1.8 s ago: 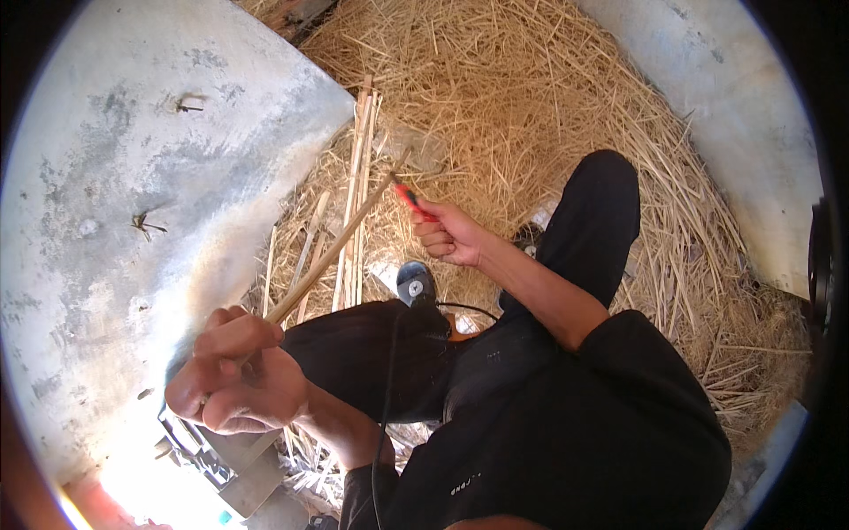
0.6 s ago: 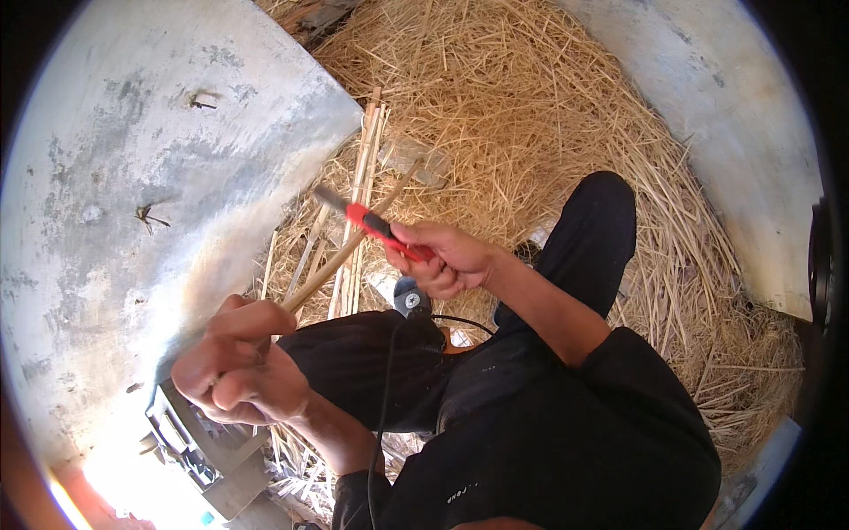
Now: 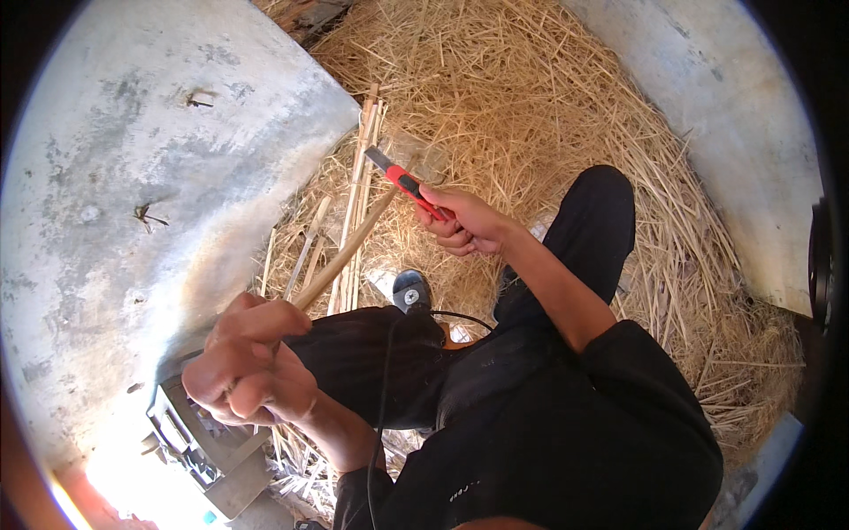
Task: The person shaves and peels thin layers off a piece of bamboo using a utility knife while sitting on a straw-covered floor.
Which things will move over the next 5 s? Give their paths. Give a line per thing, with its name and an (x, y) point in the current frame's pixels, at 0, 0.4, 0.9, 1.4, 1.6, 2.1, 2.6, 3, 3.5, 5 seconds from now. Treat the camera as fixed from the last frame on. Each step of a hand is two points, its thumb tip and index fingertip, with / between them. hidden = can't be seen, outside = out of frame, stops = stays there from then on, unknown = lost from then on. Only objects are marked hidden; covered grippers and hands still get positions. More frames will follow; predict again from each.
long bamboo strip: (337, 264) (341, 253) (347, 250) (335, 261) (328, 266) (359, 253) (356, 243) (337, 240) stops
red and black utility knife: (409, 184) (459, 192) (430, 171) (453, 212) (417, 181) (401, 204) (427, 199) (401, 209) (408, 216) (407, 206)
left hand: (239, 409)/(246, 345) (231, 403)/(245, 348) (238, 402)/(251, 348) (237, 405)/(243, 339) (241, 424)/(242, 347) (245, 385)/(263, 366) (206, 378)/(227, 350) (161, 374)/(195, 344) (176, 382)/(208, 347) (184, 402)/(214, 349)
right hand: (423, 195)/(432, 229) (461, 203)/(471, 209) (432, 180)/(435, 208) (445, 214)/(459, 211) (428, 202)/(432, 198) (420, 213)/(429, 210) (426, 201)/(437, 209) (411, 209)/(415, 239) (423, 210)/(435, 236) (420, 204)/(436, 237)

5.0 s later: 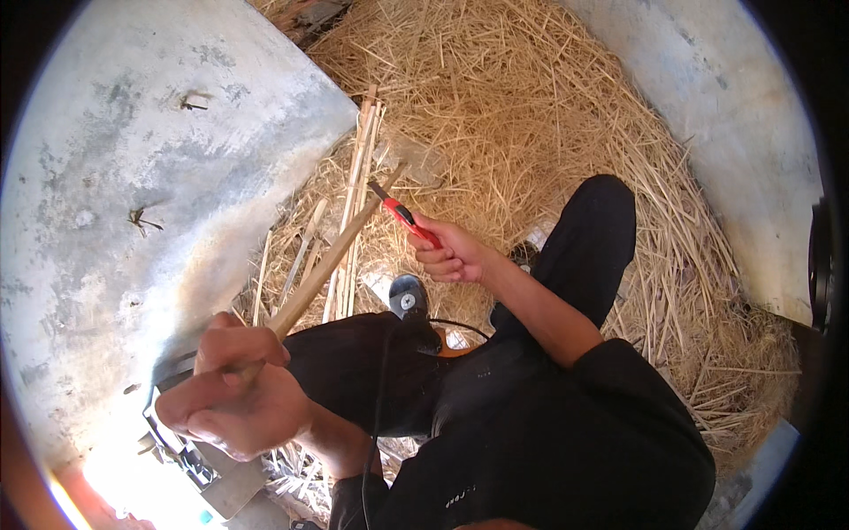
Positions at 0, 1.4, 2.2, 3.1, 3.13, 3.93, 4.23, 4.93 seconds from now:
long bamboo strip: (326, 265) (313, 279) (313, 263) (328, 276) (334, 275) (350, 286) (332, 286) (328, 278)
red and black utility knife: (403, 215) (388, 208) (389, 168) (415, 218) (431, 213) (391, 227) (381, 221) (419, 210)
left hand: (182, 428)/(209, 373) (159, 418)/(185, 357) (140, 396)/(161, 345) (172, 430)/(184, 361) (174, 433)/(185, 361) (218, 442)/(236, 378) (190, 429)/(216, 377) (258, 420)/(260, 400)
right hand: (417, 212)/(433, 246) (395, 221)/(401, 219) (397, 185)/(403, 197) (416, 198)/(434, 223) (426, 193)/(441, 218) (398, 243)/(410, 246) (389, 236)/(397, 228) (421, 222)/(432, 228)

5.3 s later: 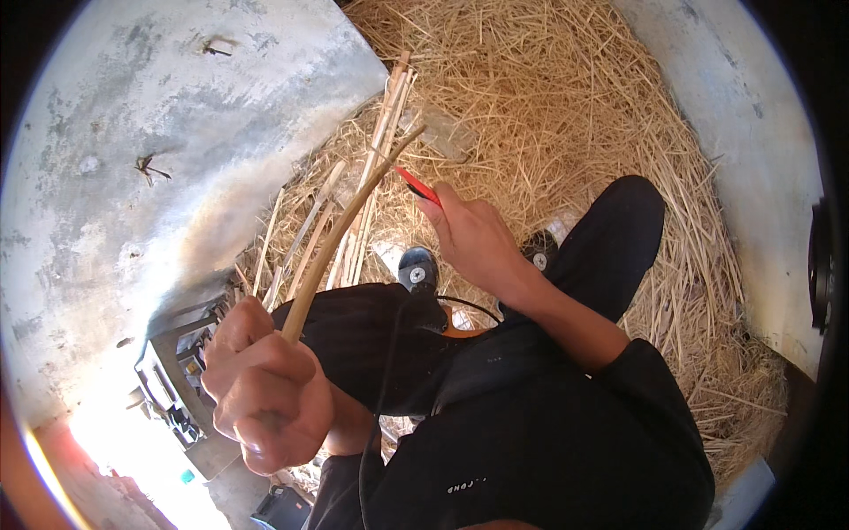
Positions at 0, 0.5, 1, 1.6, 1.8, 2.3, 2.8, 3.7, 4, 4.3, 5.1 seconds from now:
long bamboo strip: (329, 244) (349, 268) (345, 269) (363, 269) (366, 263) (345, 252) (335, 245) (380, 293) (416, 377) (461, 352) (388, 337)
red and black utility knife: (418, 187) (413, 244) (429, 253) (448, 197) (427, 228) (435, 182) (428, 174) (510, 202) (512, 214) (529, 232) (448, 224)
left hand: (294, 383)/(296, 387) (353, 436)/(320, 412) (330, 438)/(320, 403) (346, 465)/(332, 419) (345, 460)/(326, 416) (301, 426)/(305, 398) (282, 410)/(291, 395) (239, 421)/(304, 412) (289, 505)/(330, 468) (370, 445)/(389, 418) (245, 452)/(331, 445)
right hand: (425, 212)/(440, 211) (417, 259)/(424, 245) (431, 259)/(428, 246) (454, 208)/(464, 209) (435, 239)/(440, 235) (438, 196)/(450, 202) (436, 197)/(443, 205) (512, 221)/(510, 227) (515, 237)/(511, 242) (532, 253)/(526, 259) (456, 242)/(465, 240)

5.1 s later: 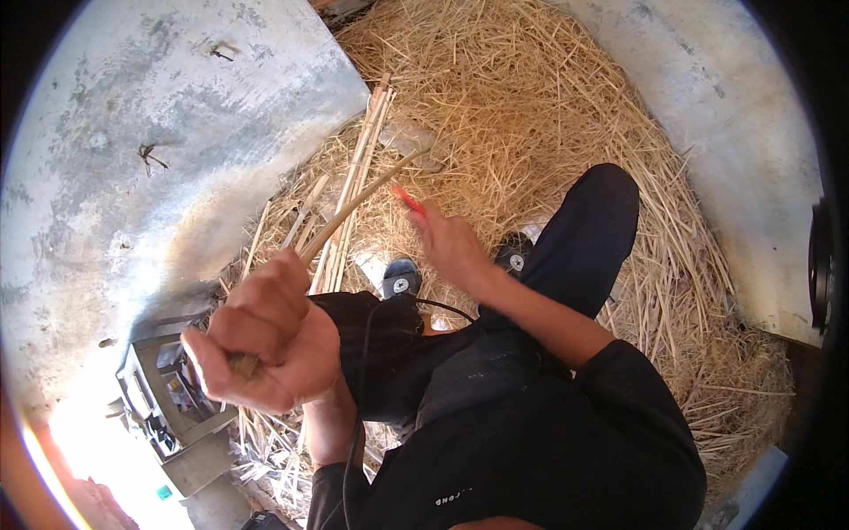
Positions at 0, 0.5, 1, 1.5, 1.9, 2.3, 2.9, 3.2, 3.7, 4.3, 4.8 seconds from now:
long bamboo strip: (329, 228) (325, 231) (314, 265) (316, 260) (322, 242) (321, 251) (325, 258) (341, 256) (331, 253) (305, 255) (319, 254)
red and black utility knife: (410, 203) (443, 198) (422, 184) (405, 192) (399, 208) (406, 196) (420, 195) (414, 207) (431, 197) (347, 238) (434, 204)
left hand: (179, 336)/(267, 351) (174, 357)/(257, 365) (182, 353)/(253, 358) (198, 383)/(278, 383) (190, 385)/(273, 384) (196, 394)/(279, 387) (207, 396)/(286, 395) (217, 397)/(300, 391) (207, 393)/(282, 388) (182, 368)/(243, 377) unknown
right hand: (417, 217)/(428, 219) (441, 205)/(452, 206) (424, 196)/(430, 200) (413, 207)/(412, 211) (410, 215)/(413, 220) (421, 209)/(422, 227) (423, 207)/(434, 221) (425, 220)/(419, 211) (436, 207)/(443, 214) (365, 245)/(381, 246) (439, 216)/(442, 218)

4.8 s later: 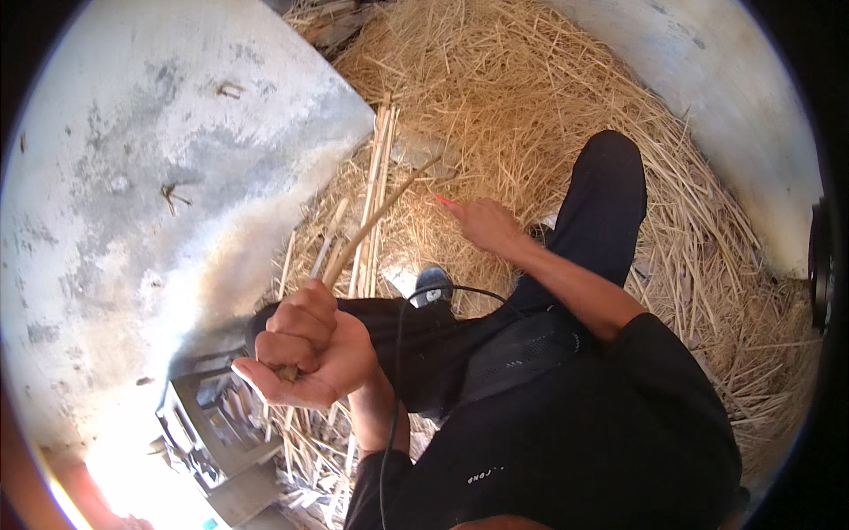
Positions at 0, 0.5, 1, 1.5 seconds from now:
long bamboo strip: (340, 248) (354, 244) (352, 251) (371, 243)
red and black utility knife: (447, 203) (445, 198) (422, 217) (436, 222)
right hand: (454, 213)/(458, 216) (453, 206)/(459, 212) (439, 242)/(439, 237) (443, 242)/(449, 242)

